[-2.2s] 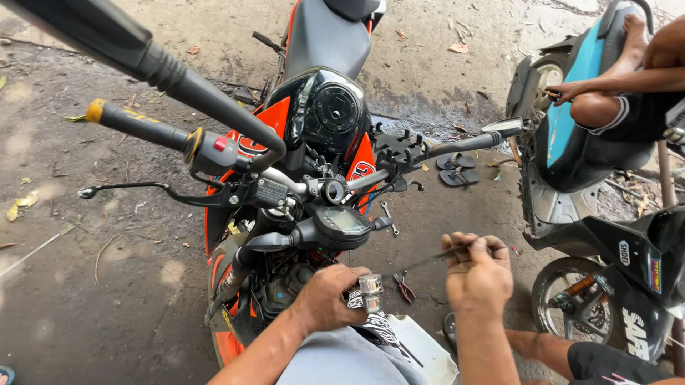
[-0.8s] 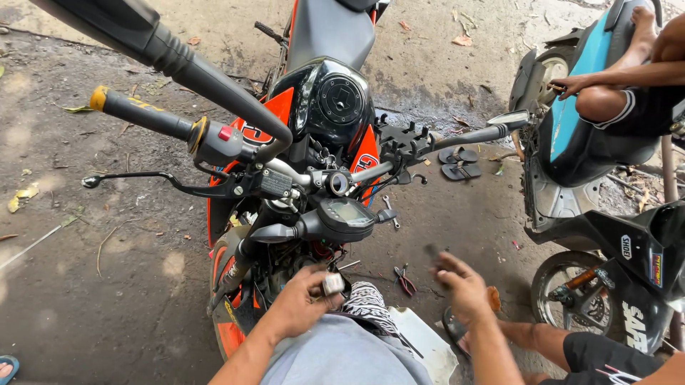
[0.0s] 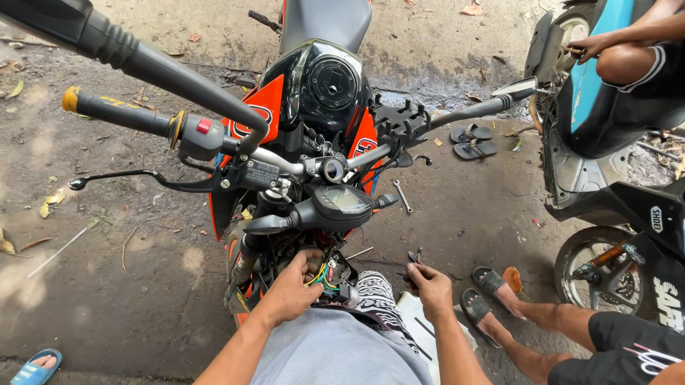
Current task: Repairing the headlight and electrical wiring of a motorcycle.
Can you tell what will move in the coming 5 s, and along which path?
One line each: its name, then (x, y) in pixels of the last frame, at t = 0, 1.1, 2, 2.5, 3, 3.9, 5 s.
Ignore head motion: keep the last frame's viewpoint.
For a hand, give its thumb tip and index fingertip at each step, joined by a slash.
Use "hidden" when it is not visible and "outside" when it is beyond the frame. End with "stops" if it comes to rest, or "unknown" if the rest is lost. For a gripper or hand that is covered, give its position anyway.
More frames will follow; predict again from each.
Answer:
headlight connector with colored wires: (324, 278) (329, 275) (326, 265) (340, 271) (346, 276) (346, 270) (349, 267)
left hand: (320, 285)/(326, 256) (329, 267)/(332, 270) (311, 259)/(313, 264) (306, 252)/(307, 259) (332, 270)/(335, 266) (331, 264)/(337, 263) (335, 265)/(338, 261)
right hand: (409, 267)/(408, 267) (322, 287)/(335, 279) (330, 273)/(342, 277) (347, 287)/(338, 265) (352, 288)/(345, 266) (343, 277)/(344, 261) (345, 274)/(346, 258)

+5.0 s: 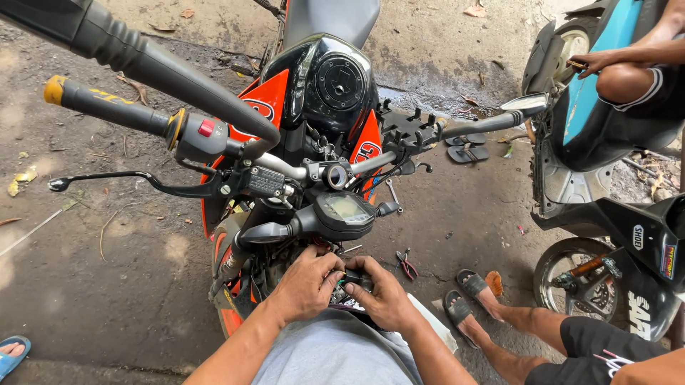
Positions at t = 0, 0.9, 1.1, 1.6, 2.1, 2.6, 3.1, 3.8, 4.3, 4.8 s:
black electrical tape roll: (336, 176) (336, 176) (336, 176) (338, 176) (366, 170) (322, 294) (313, 295) (323, 285) (328, 286) (319, 288)
headlight connector with colored wires: (351, 279) (357, 283) (354, 276) (296, 280) (294, 285) (289, 298) (293, 295) (287, 297) (291, 270) (290, 305)
left hand: (337, 276)/(340, 272) (345, 271)/(353, 261) (332, 274)/(328, 306) (308, 295)/(310, 284) (285, 279)/(298, 285) (293, 279)/(294, 283) (294, 286)/(289, 282) (288, 276)/(291, 286) (296, 282)/(307, 268) (297, 285)/(305, 279)
right hand: (347, 286)/(348, 269) (357, 289)/(355, 273) (358, 284)/(357, 270) (340, 187)/(350, 185) (366, 183)/(359, 176) (327, 300)/(319, 301) (307, 299)/(301, 297) (330, 291)/(323, 297) (328, 294)/(327, 300) (315, 293)/(314, 291)

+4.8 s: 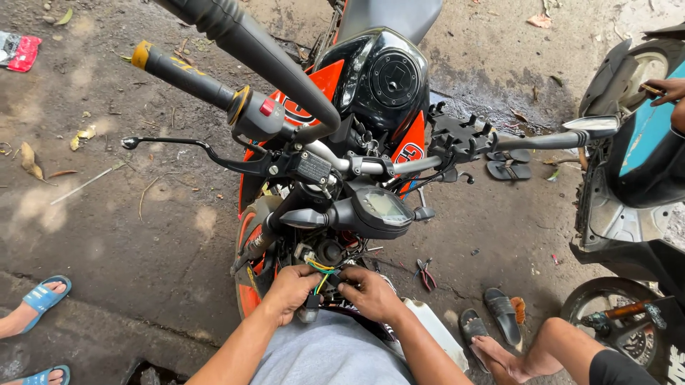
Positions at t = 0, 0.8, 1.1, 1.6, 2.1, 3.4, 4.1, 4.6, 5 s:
black electrical tape roll: (342, 282) (361, 276) (374, 290) (386, 294) (420, 293) (382, 279) (397, 291) hidden hidden
headlight connector with colored wires: (314, 294) (328, 253) (358, 272) (367, 318) (383, 303) (409, 270) (425, 275) (368, 280) (375, 270)
left hand: (323, 276)/(331, 271) (324, 271)/(335, 258) (341, 298)/(345, 294) (358, 295)/(356, 297) (387, 296)/(376, 312) (372, 264)/(370, 265) (375, 300)/(386, 284) unknown
right hand: (339, 286)/(338, 284) (346, 277)/(355, 281) (372, 261)/(360, 275) (379, 311)/(376, 289) (414, 313)/(416, 293) (385, 285)/(379, 281) (412, 290)/(405, 302) (359, 279)/(367, 270) (363, 280)/(359, 265)

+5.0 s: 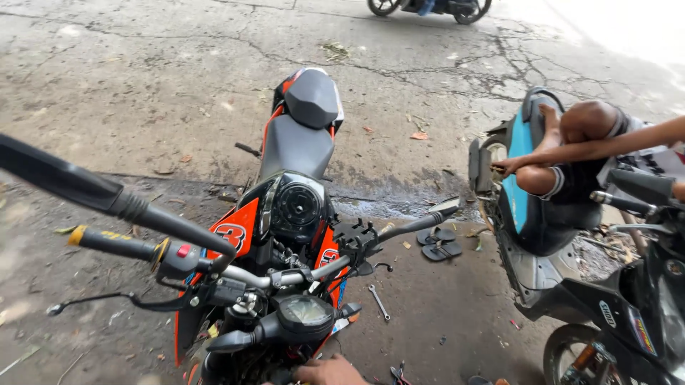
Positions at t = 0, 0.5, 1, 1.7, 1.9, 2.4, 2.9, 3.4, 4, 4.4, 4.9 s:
black electrical tape roll: hidden hidden outside outside (277, 378) outside outside outside (268, 382) outside outside
headlight connector with colored wires: (309, 378) (315, 362) (332, 344) outside (323, 381) (321, 370) (319, 380) outside outside (317, 370) (315, 364)
right hand: outside/(293, 378) (315, 369)/(320, 357) (319, 378)/outside (321, 379)/outside outside (297, 377)/outside outside outside outside outside outside

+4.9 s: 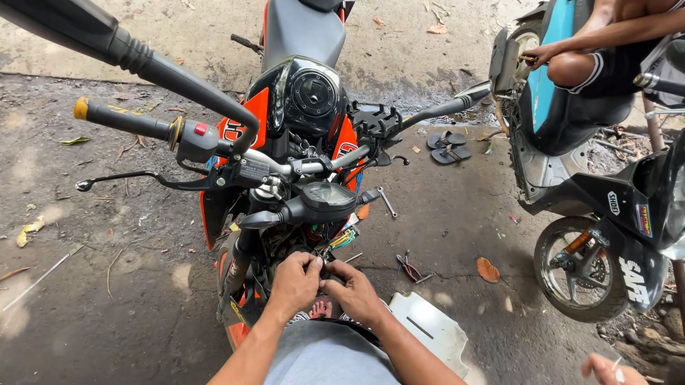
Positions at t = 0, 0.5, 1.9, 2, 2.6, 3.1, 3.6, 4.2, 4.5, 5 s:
black electrical tape roll: (325, 280) (312, 246) (322, 281) (322, 281) (320, 282) (318, 282) (347, 263) (348, 277) (348, 285) (349, 299)
headlight connector with colored wires: (344, 237) (352, 246) (341, 239) (342, 242) (338, 233) (327, 234) (296, 242) (318, 271) (322, 287) (354, 251)
left hand: (318, 260)/(320, 266) (316, 269)/(323, 264) (314, 267)/(318, 266) (315, 266)/(311, 273) (316, 258)/(316, 267) (312, 260)/(317, 269) (303, 280)/(301, 281) (294, 259)/(292, 240) (311, 289)/(325, 269) (336, 262)/(341, 257)
right hand: (323, 284)/(319, 278) (334, 243)/(317, 267) (317, 270)/(313, 259) (313, 279)/(313, 270) (319, 269)/(318, 269) (292, 303)/(312, 281) (339, 267)/(341, 252) (304, 287)/(319, 286) (318, 306)/(323, 292) (335, 317)/(345, 282)

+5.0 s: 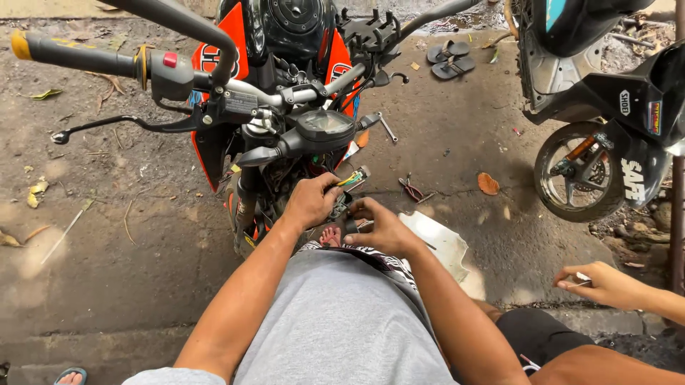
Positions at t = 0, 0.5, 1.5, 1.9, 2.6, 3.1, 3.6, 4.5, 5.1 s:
black electrical tape roll: (354, 222) (363, 188) (362, 192) (362, 179) (367, 185) (374, 169) (373, 183) (366, 173) (364, 180)
headlight connector with colored wires: (355, 178) (359, 170) (369, 200) (365, 195) (355, 189) (353, 182) (352, 179) (367, 188) (352, 194)
left hand: (339, 190)/(343, 184) (334, 182)/(340, 168) (354, 194)/(360, 190) (355, 188)/(359, 188) (350, 182)/(362, 177) (351, 178)/(359, 173) (343, 176)/(350, 173) (354, 182)/(360, 163) (346, 185)/(352, 189)
right hand: (343, 240)/(350, 208) (334, 201)/(353, 183) (371, 181)/(361, 192) (368, 202)/(366, 186) (368, 198)/(369, 189) (377, 172)/(369, 166) (366, 189)/(366, 174) (372, 165)/(379, 172) (373, 185)/(356, 181)

